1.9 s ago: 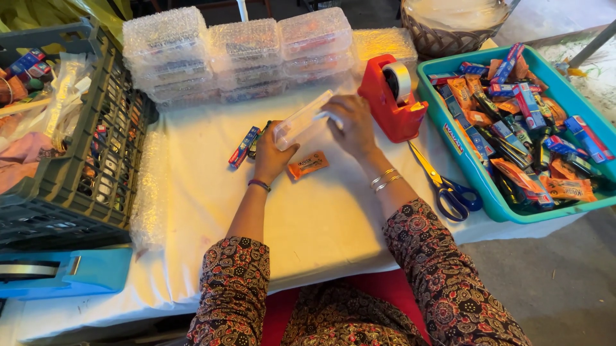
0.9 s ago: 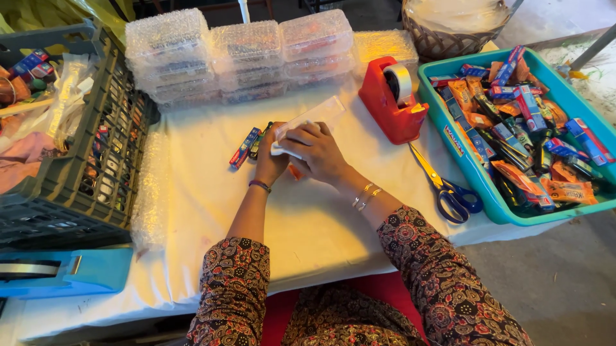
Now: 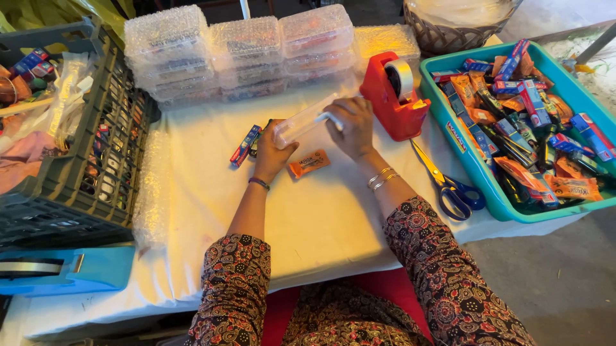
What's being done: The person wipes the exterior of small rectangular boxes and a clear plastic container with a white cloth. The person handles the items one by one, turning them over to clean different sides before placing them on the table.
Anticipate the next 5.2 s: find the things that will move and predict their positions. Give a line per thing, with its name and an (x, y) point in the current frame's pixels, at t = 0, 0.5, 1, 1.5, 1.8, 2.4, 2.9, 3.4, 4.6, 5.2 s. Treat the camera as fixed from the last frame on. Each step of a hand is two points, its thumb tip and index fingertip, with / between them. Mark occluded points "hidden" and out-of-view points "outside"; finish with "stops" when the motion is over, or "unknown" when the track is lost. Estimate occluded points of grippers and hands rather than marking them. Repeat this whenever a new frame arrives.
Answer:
clear plastic hinged container: (308, 120) (308, 113) (308, 116) (305, 117) (304, 110) (298, 128) (295, 126) (295, 128) (295, 133) (299, 116)
white cloth: (332, 118) (337, 109) (343, 102) (345, 102) (351, 98) (309, 109) (301, 110) (302, 108) (303, 129) (318, 124)
left hand: (299, 144)/(290, 125) (298, 137)/(287, 121) (297, 138)/(287, 123) (298, 139)/(287, 123) (296, 135)/(285, 119) (269, 125)/(268, 117) (273, 124)/(272, 115) (275, 124)/(271, 117) (269, 126)/(272, 120) (301, 140)/(276, 111)
right hand: (328, 119)/(326, 111) (338, 104)/(331, 95) (337, 107)/(334, 103) (331, 105)/(333, 101) (336, 102)/(336, 100) (304, 126)/(302, 101) (300, 126)/(301, 100) (294, 133)/(288, 106) (295, 141)/(291, 117) (313, 130)/(306, 109)

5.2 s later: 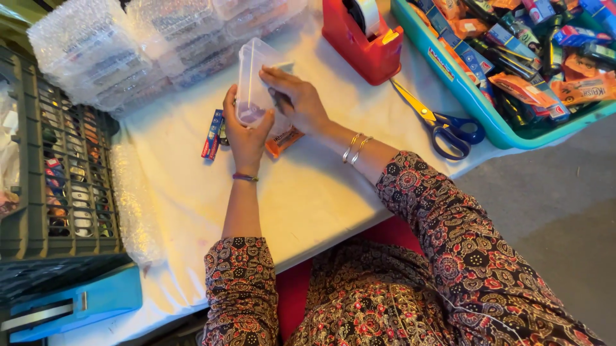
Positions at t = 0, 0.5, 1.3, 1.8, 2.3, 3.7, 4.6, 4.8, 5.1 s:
white cloth: (282, 88) (282, 98) (244, 113) (257, 107) (267, 97) (262, 91) (294, 63) (290, 62) (296, 62)
left hand: (268, 111)/(232, 85) (253, 109)/(227, 89) (257, 111)/(231, 93) (255, 116)/(235, 98) (253, 115)/(236, 99) (251, 113)/(233, 97) (250, 117)/(234, 98) (249, 117)/(233, 98) (254, 118)/(239, 100)
right hand: (279, 96)/(263, 73) (287, 111)/(288, 82) (260, 113)/(240, 101) (256, 112)/(252, 98) (268, 98)/(253, 88) (268, 93)/(253, 85) (295, 56)/(287, 53) (284, 58)/(282, 49) (291, 51)/(291, 47)

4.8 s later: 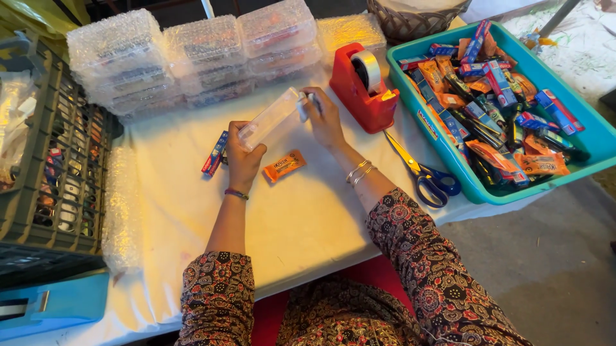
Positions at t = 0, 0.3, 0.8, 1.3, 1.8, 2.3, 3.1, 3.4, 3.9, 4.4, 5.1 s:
clear plastic hinged container: (273, 118) (278, 121) (282, 125) (276, 122) (280, 132) (273, 132) (267, 131) (257, 149) (257, 138) (288, 159) (287, 158)
white cloth: (307, 106) (312, 107) (314, 110) (311, 107) (317, 111) (310, 113) (304, 117) (300, 126) (331, 93) (259, 144) (269, 127)
left hand: (263, 146)/(252, 128) (267, 148)/(258, 130) (267, 150)/(261, 131) (260, 135)/(256, 133) (272, 141)/(262, 136) (262, 137)/(255, 135) (246, 126)/(239, 132) (214, 122)/(208, 127) (213, 122)/(225, 120) (238, 132)/(254, 123) (232, 130)/(259, 120)
right hand: (303, 102)/(302, 95) (309, 98)/(309, 94) (314, 96)/(309, 97) (299, 111)/(298, 98) (303, 108)/(303, 110) (289, 126)/(293, 109) (290, 139)/(287, 106) (292, 153)/(284, 112) (328, 85)/(334, 74) (270, 149)/(261, 133) (279, 139)/(269, 123)

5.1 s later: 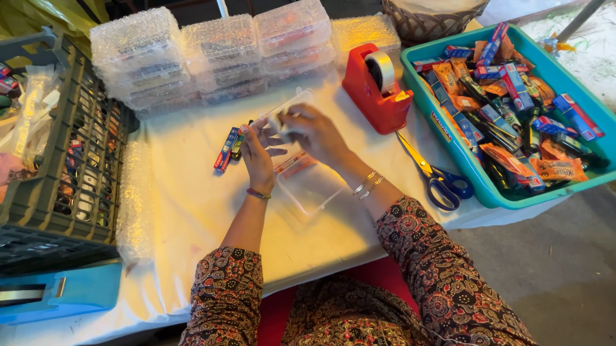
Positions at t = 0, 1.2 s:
white cloth: (280, 124) (308, 134)
right hand: (290, 136)/(281, 120) (313, 141)/(302, 141)

